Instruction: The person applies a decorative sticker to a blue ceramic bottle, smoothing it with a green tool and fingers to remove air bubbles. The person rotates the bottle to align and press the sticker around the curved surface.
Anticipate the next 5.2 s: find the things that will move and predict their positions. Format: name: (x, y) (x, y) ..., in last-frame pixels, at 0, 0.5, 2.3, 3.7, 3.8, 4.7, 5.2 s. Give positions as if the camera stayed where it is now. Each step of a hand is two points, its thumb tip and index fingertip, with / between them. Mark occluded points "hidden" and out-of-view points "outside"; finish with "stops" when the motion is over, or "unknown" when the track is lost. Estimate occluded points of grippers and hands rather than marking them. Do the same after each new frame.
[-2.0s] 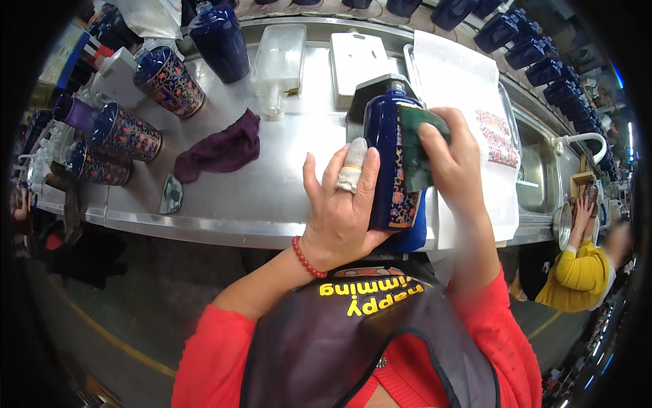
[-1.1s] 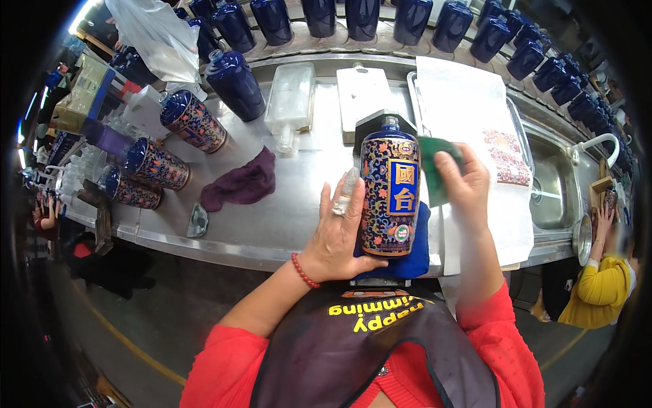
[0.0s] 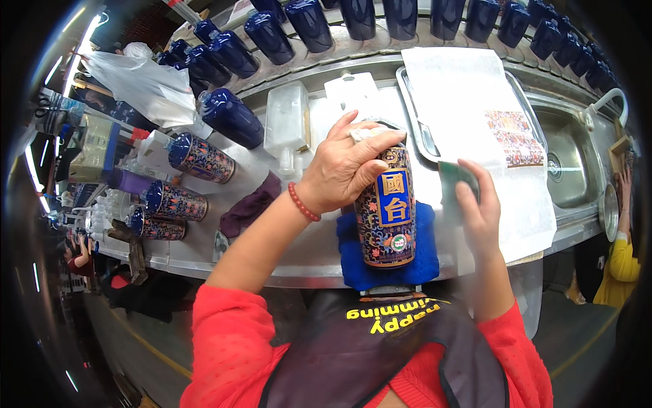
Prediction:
green scraper: (455, 187) hidden hidden (406, 143) (410, 146) (443, 173) (427, 236)
left hand: (388, 168)/(397, 136) (355, 162)/(360, 133) (378, 197)/(396, 150) (393, 265)/(364, 206) (398, 266)/(363, 204) (405, 263)/(351, 197) (398, 256)/(354, 192)
right hand: (461, 187)/(458, 168) (403, 259)/(416, 229) (427, 189)/(432, 155) (404, 151)/(398, 135) (405, 141)/(389, 131) (439, 187)/(429, 165) (424, 230)/(429, 221)

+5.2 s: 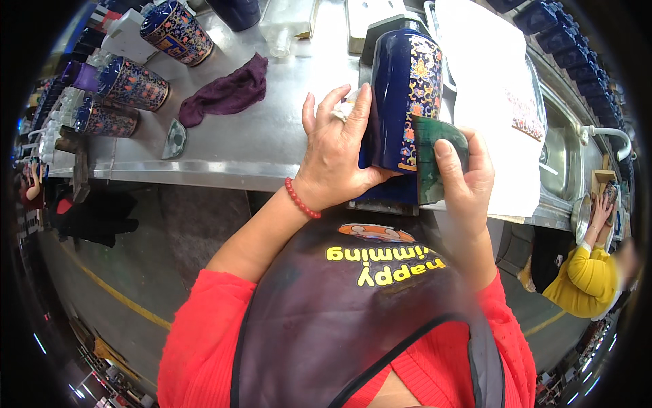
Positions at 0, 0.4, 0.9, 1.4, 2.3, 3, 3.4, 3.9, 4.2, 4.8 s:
blue ceramic bottle with floral decal: (405, 100) (407, 99) (392, 99) (392, 102) (378, 104) (385, 104) stops
green scraper: (436, 156) (454, 158) hidden hidden hidden hidden hidden hidden hidden hidden
floral decal sheet: (525, 112) (525, 112) (525, 112) (515, 112) stops
left hand: (394, 172)/(367, 83) (398, 170)/(373, 83) (385, 182)/(358, 94) (391, 178)/(388, 103) (372, 176)/(365, 106) (384, 175)/(375, 106) stops
right hand: (436, 148)/(440, 141) (458, 145)/(455, 135) (552, 134)/(544, 115) (533, 105)/(521, 93) (538, 109)/(522, 93) (527, 92)/(522, 85) (533, 101)/(524, 87) (527, 99)/(527, 90) (530, 102)/(525, 87) (520, 91)/(528, 102)

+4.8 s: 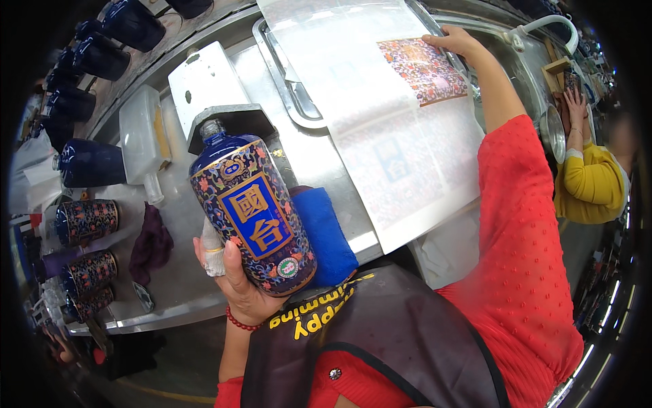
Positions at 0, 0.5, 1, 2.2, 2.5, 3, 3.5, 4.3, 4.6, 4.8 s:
floral decal sheet: (424, 70) (428, 67) (428, 66) (432, 60) (443, 49) (471, 70) (471, 73) (478, 50) (477, 25) (465, 23)
left hand: (298, 266)/(240, 238) (301, 268)/(239, 240) (299, 266)/(236, 239) (299, 266)/(231, 239) (305, 272)/(236, 235) (297, 267)/(220, 237) (290, 268)/(217, 242) (295, 263)/(275, 237) (307, 253)/(251, 218) (306, 262)/(219, 225)
right hand: (419, 41)/(435, 45) (429, 32)/(438, 42) (440, 37)/(443, 41) (447, 36)/(452, 31) (478, 27)/(479, 25) (486, 68)/(492, 74) (500, 62)/(501, 70) (496, 36)/(499, 35) (503, 8)/(506, 5) (497, 4)/outside

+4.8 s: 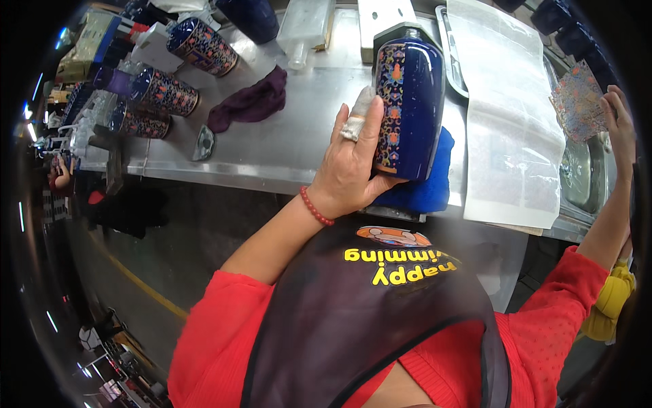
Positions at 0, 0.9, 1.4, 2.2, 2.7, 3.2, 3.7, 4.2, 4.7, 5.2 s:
blue ceramic bottle with floral decal: (407, 107) (410, 112) (410, 112) (410, 112) (410, 112) (418, 112) (423, 113) (419, 111) (426, 113) (421, 108)
green scraper: hidden (581, 96) (533, 82) (474, 69) (471, 70) hidden hidden hidden hidden hidden
floral decal sheet: (579, 100) (459, 131) (445, 111) (417, 112) (417, 114) (410, 108) (416, 114) (409, 111) (419, 111) (412, 105)
left hand: (409, 181)/(380, 94) (382, 146)/(418, 93) (433, 102)/(418, 91) (388, 75)/(381, 84) (389, 76)/(384, 82) (399, 155)/(401, 92) (409, 166)/(410, 100) (396, 184)/(389, 107) (423, 165)/(414, 99) (422, 149)/(400, 76)
right hand: (604, 98)/(607, 94) (536, 91)/(534, 76) (492, 102)/(516, 98) (447, 68)/(462, 67) (445, 67)/(460, 74) (430, 136)/(435, 86) (434, 158)/(444, 104) (442, 146)/(451, 91) (443, 129)/(450, 79) unknown

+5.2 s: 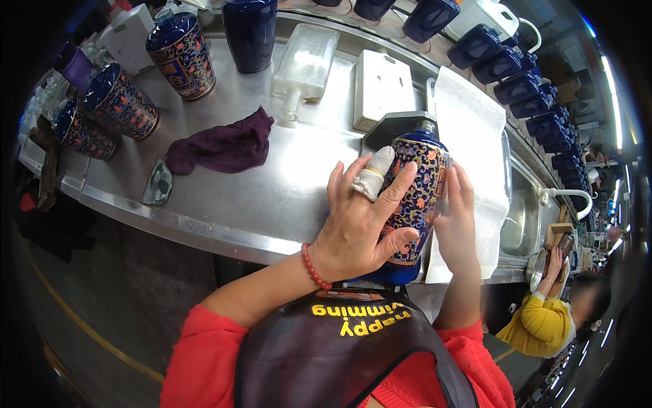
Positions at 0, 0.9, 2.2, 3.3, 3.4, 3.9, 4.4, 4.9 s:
green scraper: hidden (450, 201) hidden hidden hidden (461, 177) (460, 167) (454, 149)
left hand: (416, 238)/(411, 168) (389, 272)/(377, 174) (394, 248)/(382, 179) (394, 255)/(377, 181) (394, 256)/(377, 181) stops

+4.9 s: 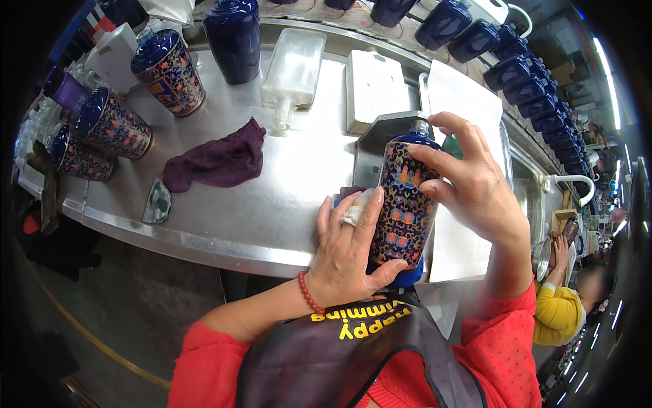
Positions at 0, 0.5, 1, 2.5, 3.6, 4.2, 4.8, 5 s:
green scraper: (450, 149) (402, 158) (377, 242) (464, 205) hidden hidden hidden hidden
left hand: (397, 265)/(376, 191) (405, 265)/(376, 186) (375, 255)/(346, 178) (399, 270)/(401, 214) (415, 224)/(407, 153) (424, 218)/(409, 145) stops
right hand: (430, 188)/(418, 151) (413, 140)/(405, 127) (398, 269)/(393, 258) (455, 199)/(451, 176) (447, 184)/(428, 150) (446, 183)/(430, 147) (444, 184)/(426, 148) (444, 185)/(425, 148)

